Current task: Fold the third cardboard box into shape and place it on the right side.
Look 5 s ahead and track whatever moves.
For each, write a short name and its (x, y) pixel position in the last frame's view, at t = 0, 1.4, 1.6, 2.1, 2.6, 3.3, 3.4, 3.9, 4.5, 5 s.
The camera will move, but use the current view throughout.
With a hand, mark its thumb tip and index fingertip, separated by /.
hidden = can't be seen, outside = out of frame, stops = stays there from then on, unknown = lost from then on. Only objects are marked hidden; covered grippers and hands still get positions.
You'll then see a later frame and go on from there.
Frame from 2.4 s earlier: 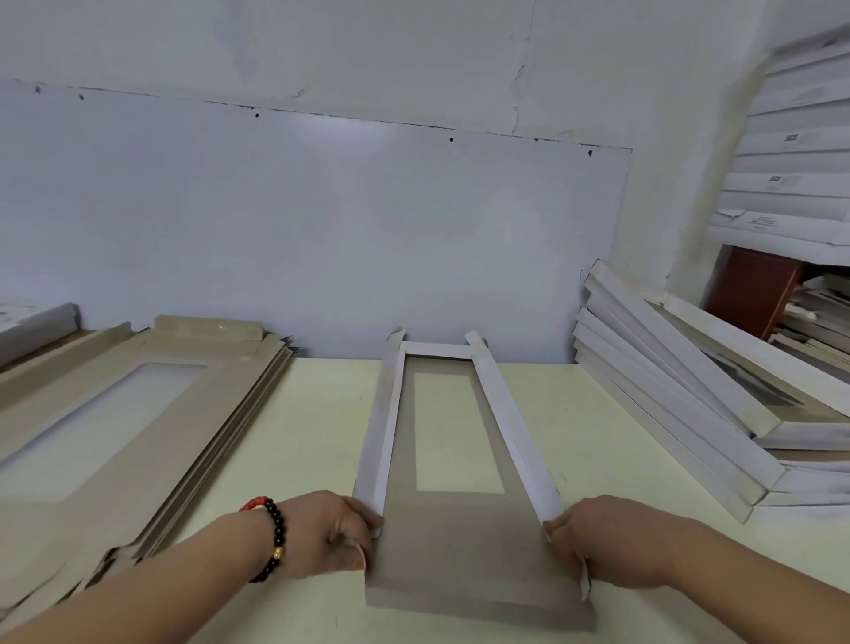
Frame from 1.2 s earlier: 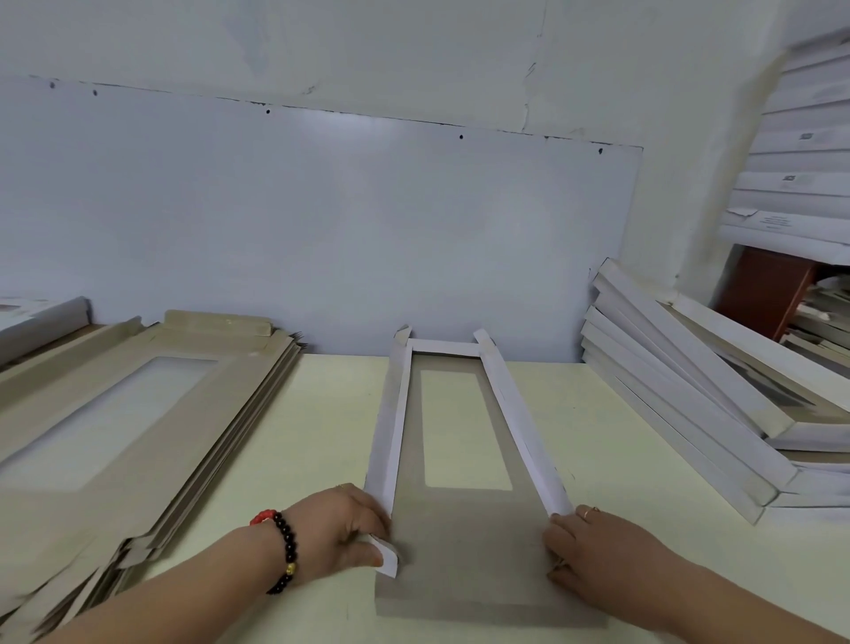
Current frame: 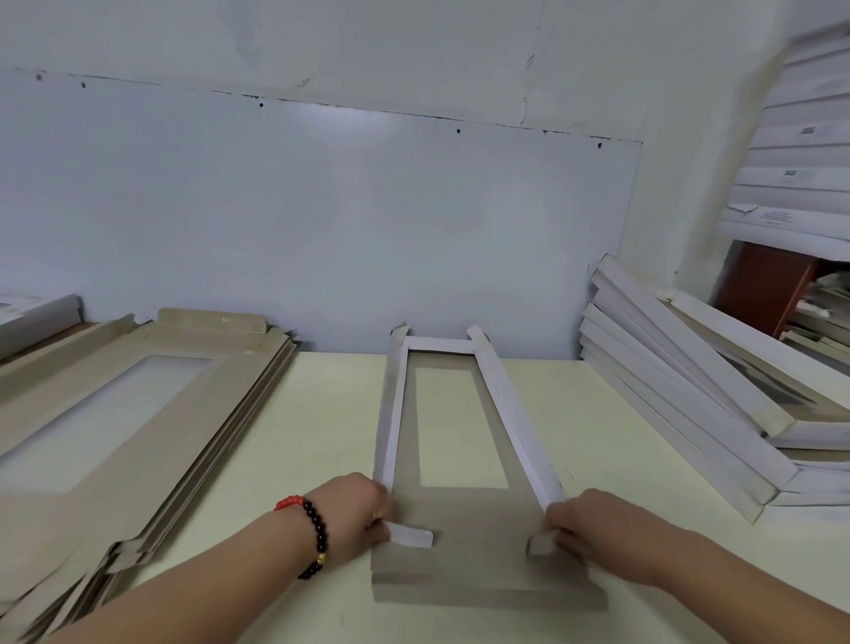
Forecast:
left hand: (391, 515)/(382, 520) (391, 520)/(388, 532) (390, 524)/(411, 513) (390, 524)/(415, 512) (397, 551)/(413, 479) (385, 493)/(389, 467) (388, 492)/(395, 481) (407, 515)/(393, 522) (405, 514)/(411, 516) (410, 518)/(419, 512)
right hand: (552, 529)/(557, 537) (558, 522)/(559, 536) (558, 523)/(554, 538) (625, 609)/(557, 531) (585, 581)/(548, 530) (555, 497)/(551, 485) (553, 498)/(553, 486) (530, 522)/(553, 532) (456, 570)/(469, 555) (469, 474)/(473, 495)

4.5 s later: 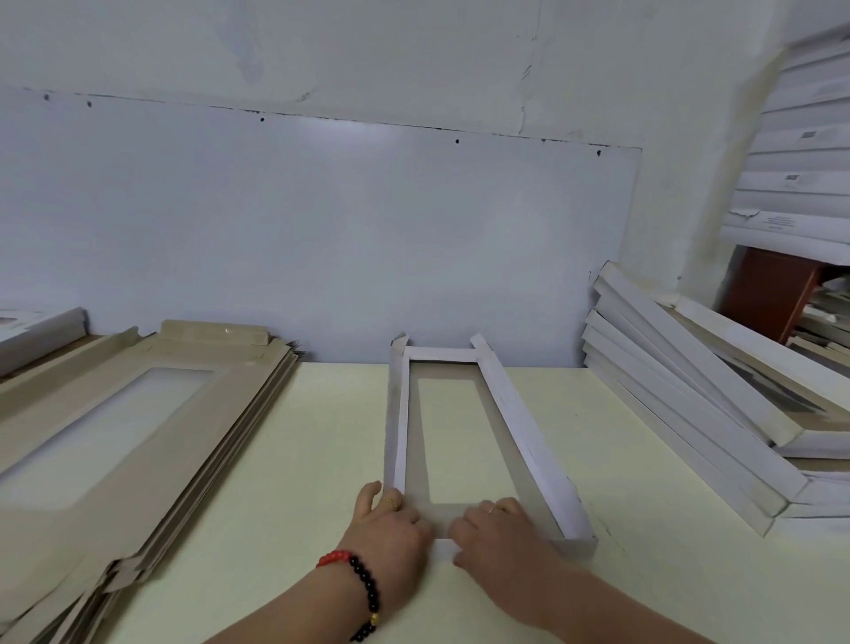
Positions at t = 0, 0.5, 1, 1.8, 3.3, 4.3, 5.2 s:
left hand: (406, 528)/(413, 530) (411, 532)/(421, 526) (416, 534)/(428, 517) (385, 540)/(427, 519) (380, 521)/(418, 512) (394, 551)/(390, 539) (405, 571)/(410, 554)
right hand: (458, 586)/(472, 571) (471, 487)/(475, 509) (419, 468)/(406, 464) (583, 524)/(544, 522) (563, 537)/(558, 534) (585, 560)/(561, 529) (420, 471)/(405, 498)

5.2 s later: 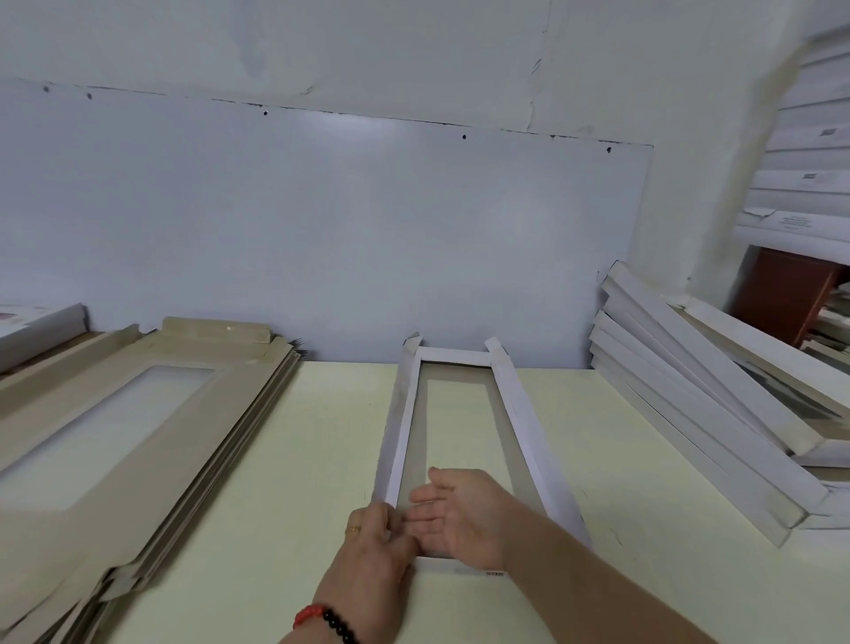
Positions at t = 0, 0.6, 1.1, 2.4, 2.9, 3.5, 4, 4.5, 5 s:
left hand: (409, 580)/(415, 563) (403, 569)/(421, 553) (403, 558)/(397, 547) (401, 594)/(382, 578) (470, 565)/(472, 529) (517, 521)/(539, 524) (541, 502)/(543, 504) (537, 521)/(542, 519) (550, 530)/(541, 544)
right hand: (426, 477)/(409, 504) (396, 516)/(385, 511) (393, 536)/(390, 556) (420, 525)/(404, 539) (572, 595)/(564, 562) (571, 580)/(566, 568) (569, 581)/(562, 570) (570, 577)/(562, 559) (572, 580)/(559, 568)

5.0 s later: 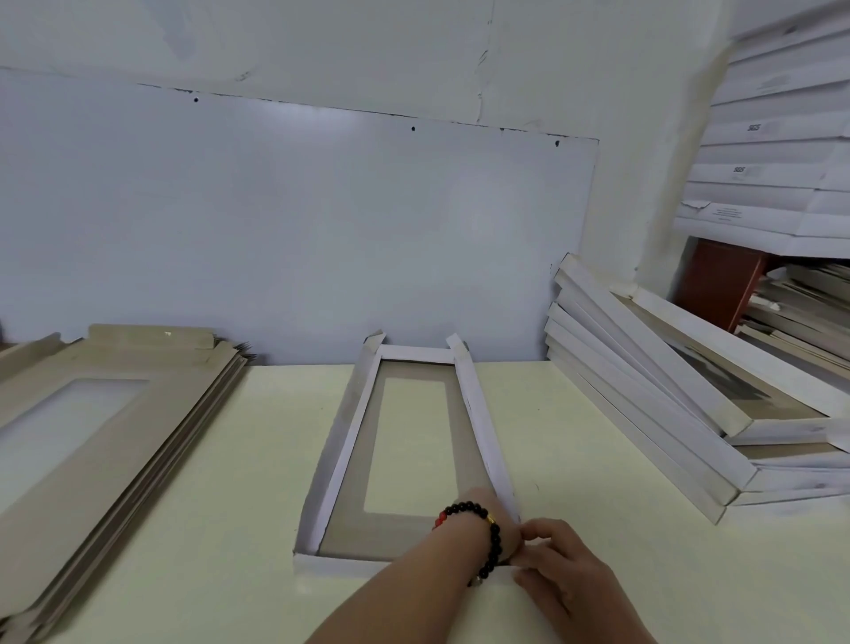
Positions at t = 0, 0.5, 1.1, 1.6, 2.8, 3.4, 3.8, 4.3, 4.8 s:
white cardboard box with window: (413, 446) (414, 447) (412, 449) (414, 450) (433, 464) (399, 452) (425, 457) (418, 447) (421, 438)
left hand: (502, 528)/(493, 543) (495, 555)/(500, 561) (497, 554)/(491, 552) (524, 582)/(503, 577) (327, 558)/(331, 543) (372, 503)/(386, 490) (407, 537)/(421, 540) (378, 521)/(386, 521) (387, 526)/(394, 517)
right hand: (522, 577)/(509, 567) (523, 582)/(508, 571) (520, 580)/(509, 575) (524, 586)/(521, 563) (500, 498)/(494, 500) (509, 536)/(504, 532) (494, 524)/(462, 520) (552, 546)/(530, 559) (515, 565)/(513, 610)

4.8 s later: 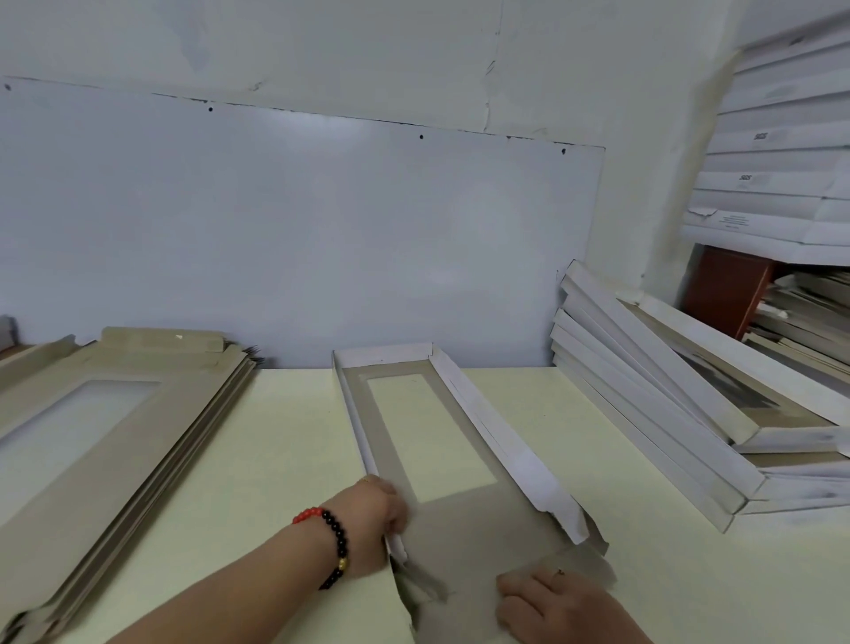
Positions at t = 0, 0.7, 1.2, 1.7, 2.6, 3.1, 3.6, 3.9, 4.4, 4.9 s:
left hand: (394, 529)/(400, 521) (357, 539)/(364, 534) (359, 549)/(371, 544) (347, 552)/(359, 536) (320, 584)/(363, 558) (367, 578)/(375, 560) (384, 536)/(377, 522) (364, 590)/(363, 567) (362, 524)/(381, 520) (372, 525)/(386, 520)
right hand: (522, 569)/(519, 615) (477, 578)/(455, 598) (474, 579)/(458, 605) (470, 602)/(439, 609) (569, 535)/(550, 552) (559, 538)/(547, 555) (523, 528)/(517, 523) (538, 560)/(550, 543) (536, 510)/(516, 520) (527, 508)/(509, 507)

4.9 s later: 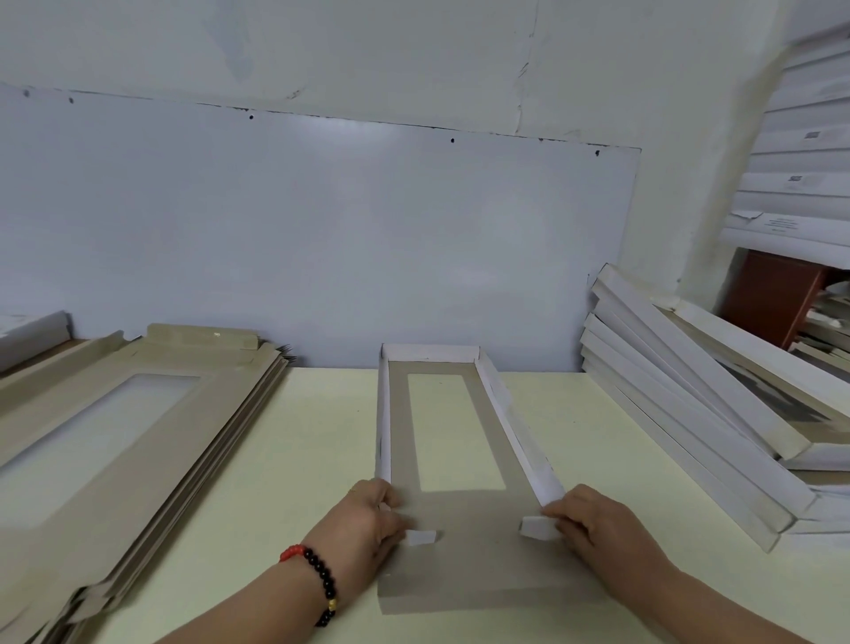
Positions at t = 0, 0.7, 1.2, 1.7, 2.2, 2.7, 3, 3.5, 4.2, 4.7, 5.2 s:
left hand: (402, 524)/(415, 520) (377, 557)/(397, 551) (405, 567)/(409, 526) (400, 493)/(381, 518) (417, 516)/(394, 537) (405, 525)/(417, 524) (451, 528)/(449, 526) (392, 526)/(404, 529) (378, 527)/(379, 530) (379, 527)/(382, 533) (381, 528)/(387, 532)
right hand: (558, 516)/(539, 513) (619, 609)/(558, 543) (579, 573)/(551, 535) (555, 498)/(585, 517) (552, 493)/(561, 515) (541, 565)/(552, 551) (486, 579)/(490, 569) (546, 591)/(552, 569) (471, 518)/(515, 532) (406, 487)/(395, 494) (400, 515)/(391, 515)

